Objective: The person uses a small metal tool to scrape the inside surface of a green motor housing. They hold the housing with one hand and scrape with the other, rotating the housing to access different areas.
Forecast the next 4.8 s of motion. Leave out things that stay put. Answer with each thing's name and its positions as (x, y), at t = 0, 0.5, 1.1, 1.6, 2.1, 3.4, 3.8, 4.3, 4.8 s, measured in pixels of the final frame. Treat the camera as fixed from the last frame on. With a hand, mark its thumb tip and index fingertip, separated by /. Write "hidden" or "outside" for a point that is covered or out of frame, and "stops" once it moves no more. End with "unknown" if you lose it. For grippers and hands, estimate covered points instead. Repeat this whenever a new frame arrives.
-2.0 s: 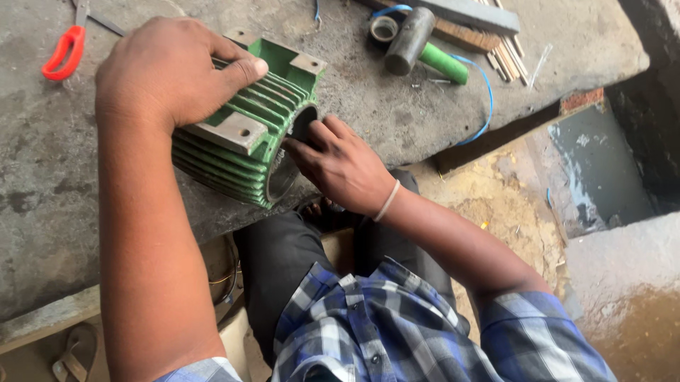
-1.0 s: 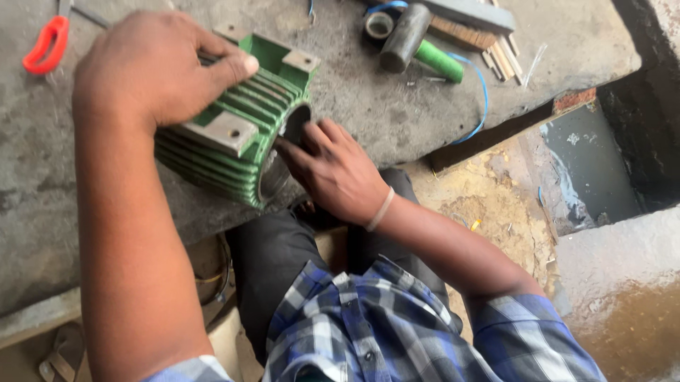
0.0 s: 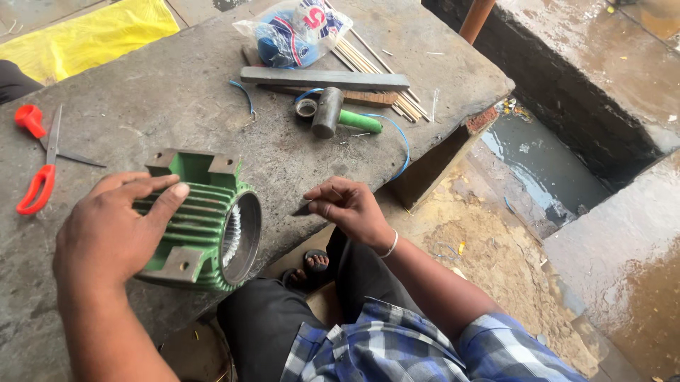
small metal scraper blade: (306, 208) (271, 210) (265, 230) (262, 232) (260, 241) (254, 234) (256, 232) (263, 251) (258, 251)
left hand: (184, 191)/(167, 180) (189, 180)/(173, 176) (184, 184)/(168, 183) (184, 190)/(165, 186) (190, 177)/(145, 148) (195, 180)/(161, 157) stops
right hand: (313, 208)/(308, 199) (281, 205)/(278, 197) (272, 225)/(267, 219) (274, 237)/(263, 223) (268, 246)/(260, 235) (264, 241)/(258, 230) (262, 239)/(258, 229) (271, 243)/(269, 231) (268, 248)/(268, 235)

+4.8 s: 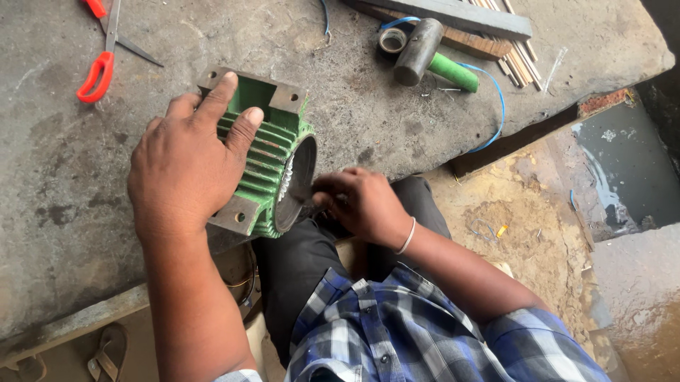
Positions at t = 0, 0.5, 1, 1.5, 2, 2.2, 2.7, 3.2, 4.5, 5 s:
green finned motor housing: (246, 154) (247, 154) (246, 154) (245, 153) (248, 149) (237, 142) (238, 137) (237, 137) (242, 139) (232, 139)
small metal scraper blade: (308, 199) (297, 213) (312, 206) (316, 180) (339, 159) (337, 150) (323, 158) (323, 159) (321, 172) (327, 164)
left hand: (260, 116)/(226, 79) (260, 115)/(226, 79) (262, 115)/(228, 78) (261, 116)/(227, 80) (254, 101)/(224, 74) (261, 71)/(228, 77) (265, 79)/(236, 95) (271, 81)/(249, 92) (267, 86)/(246, 92) (271, 86)/(253, 94)
right hand: (318, 199)/(320, 185) (309, 215)/(306, 205) (323, 211)/(320, 195) (327, 188)/(325, 171) (351, 163)/(364, 135) (349, 152)/(357, 133) (333, 156)/(329, 146) (337, 156)/(330, 147) (338, 169)/(330, 158) (336, 154)/(334, 144)

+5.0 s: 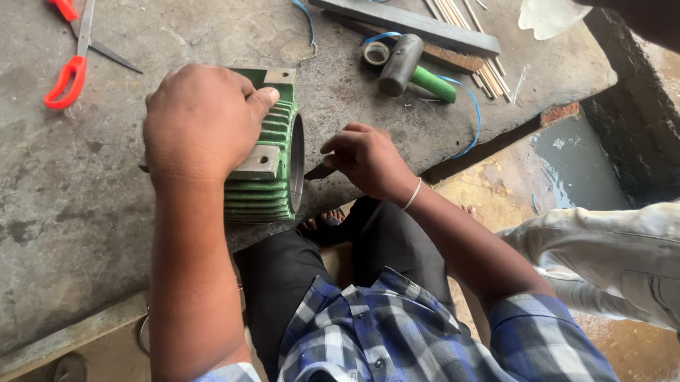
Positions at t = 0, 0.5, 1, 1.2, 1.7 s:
small metal scraper blade: (320, 171) (386, 131) (408, 167) (425, 171) (452, 158)
right hand: (328, 161)/(326, 152) (403, 135)/(402, 119) (421, 172)/(420, 165) (435, 174)/(434, 166) (474, 166)/(475, 146)

